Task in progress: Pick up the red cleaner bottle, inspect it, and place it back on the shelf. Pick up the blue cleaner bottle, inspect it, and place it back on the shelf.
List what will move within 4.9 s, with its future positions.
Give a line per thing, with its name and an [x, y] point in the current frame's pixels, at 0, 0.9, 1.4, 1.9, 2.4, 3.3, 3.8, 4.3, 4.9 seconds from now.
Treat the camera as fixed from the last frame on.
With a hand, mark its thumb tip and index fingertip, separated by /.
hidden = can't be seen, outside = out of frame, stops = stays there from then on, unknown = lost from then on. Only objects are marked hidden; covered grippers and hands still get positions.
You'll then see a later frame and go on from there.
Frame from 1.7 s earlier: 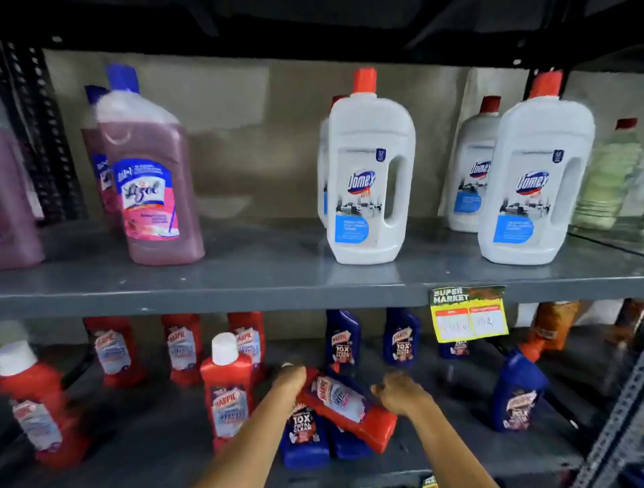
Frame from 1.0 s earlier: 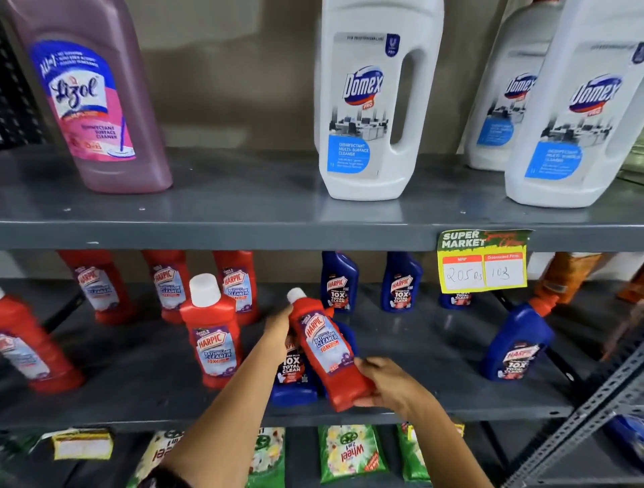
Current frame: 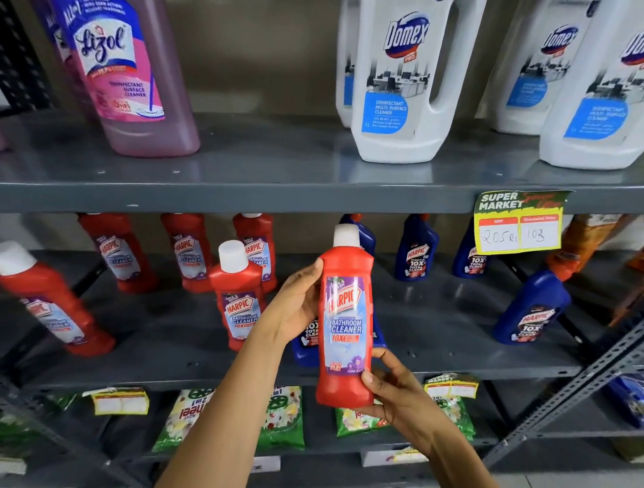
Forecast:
red Harpic bottle with white cap: [345, 322] [145, 300] [166, 295] [156, 299] stops
blue Harpic bottle with orange cap: [377, 337] [377, 337] [377, 337] [377, 337] [377, 337] [354, 322] [357, 323] [359, 294] [347, 291]
left hand: [326, 267]/[339, 272] [103, 269]/[124, 256] [133, 280]/[142, 263] [72, 266]/[69, 246] [329, 294]/[340, 296] [349, 276]/[340, 288] [356, 275]/[355, 285] [351, 248]/[351, 253] [337, 243]/[338, 244]
right hand: [358, 377]/[355, 357] [168, 352]/[174, 326] [185, 339]/[192, 313] [174, 364]/[185, 340] [351, 311]/[343, 320] [373, 329]/[373, 338] [371, 336]/[367, 339] [378, 325]/[372, 319] [369, 324]/[361, 315]

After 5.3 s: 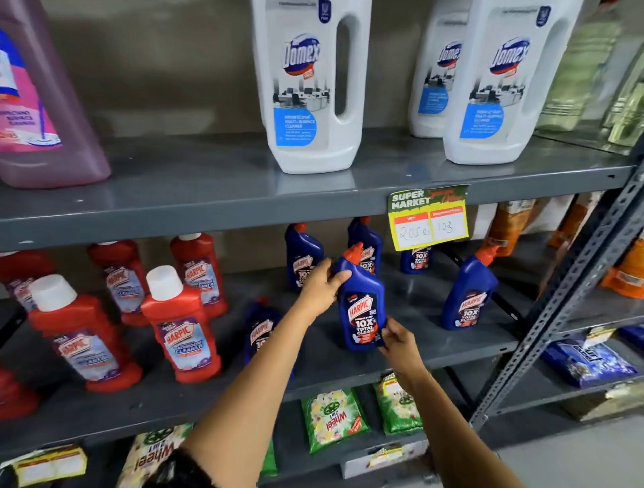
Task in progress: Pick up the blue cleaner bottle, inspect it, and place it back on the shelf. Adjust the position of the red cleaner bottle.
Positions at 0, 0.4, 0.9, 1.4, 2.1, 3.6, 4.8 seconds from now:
blue Harpic bottle with orange cap: [361, 304] [393, 298] [398, 299] stops
blue Harpic bottle with orange cap: [261, 332] [261, 332] [261, 332] [267, 343] [275, 318] [323, 308] [321, 310]
left hand: [347, 271]/[340, 264] [384, 268]/[376, 259] [371, 278]/[357, 266] [247, 316]/[252, 331] [259, 305]/[272, 314] [299, 309]/[311, 309] [150, 374]/[88, 385]
right hand: [381, 331]/[370, 320] [402, 325]/[396, 309] [417, 348]/[423, 328] [290, 333]/[292, 338] [297, 333]/[289, 325] [353, 320]/[347, 312] [168, 374]/[224, 358]

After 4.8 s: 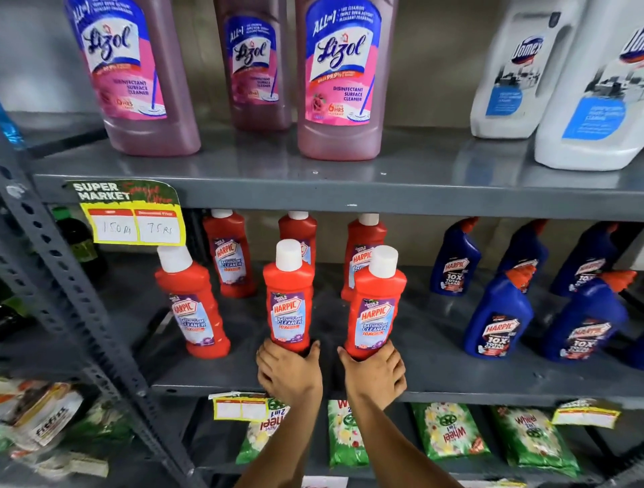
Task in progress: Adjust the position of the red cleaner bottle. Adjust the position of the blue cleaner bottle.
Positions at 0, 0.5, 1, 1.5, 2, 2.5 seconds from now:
blue Harpic bottle with orange cap: [587, 322] [587, 322] [587, 322] [587, 322] [586, 321] [572, 316]
blue Harpic bottle with orange cap: [499, 317] [499, 317] [499, 317] [499, 317] [494, 316] [484, 316]
left hand: [320, 345]/[269, 344] [317, 354]/[272, 348] [317, 356]/[270, 358] [483, 384]/[441, 351] [528, 352]/[454, 333] [518, 356]/[456, 340]
right hand: [337, 349]/[384, 346] [338, 350]/[385, 345] [335, 358]/[388, 344] [509, 366]/[529, 352] [546, 358]/[605, 350] [531, 349]/[590, 340]

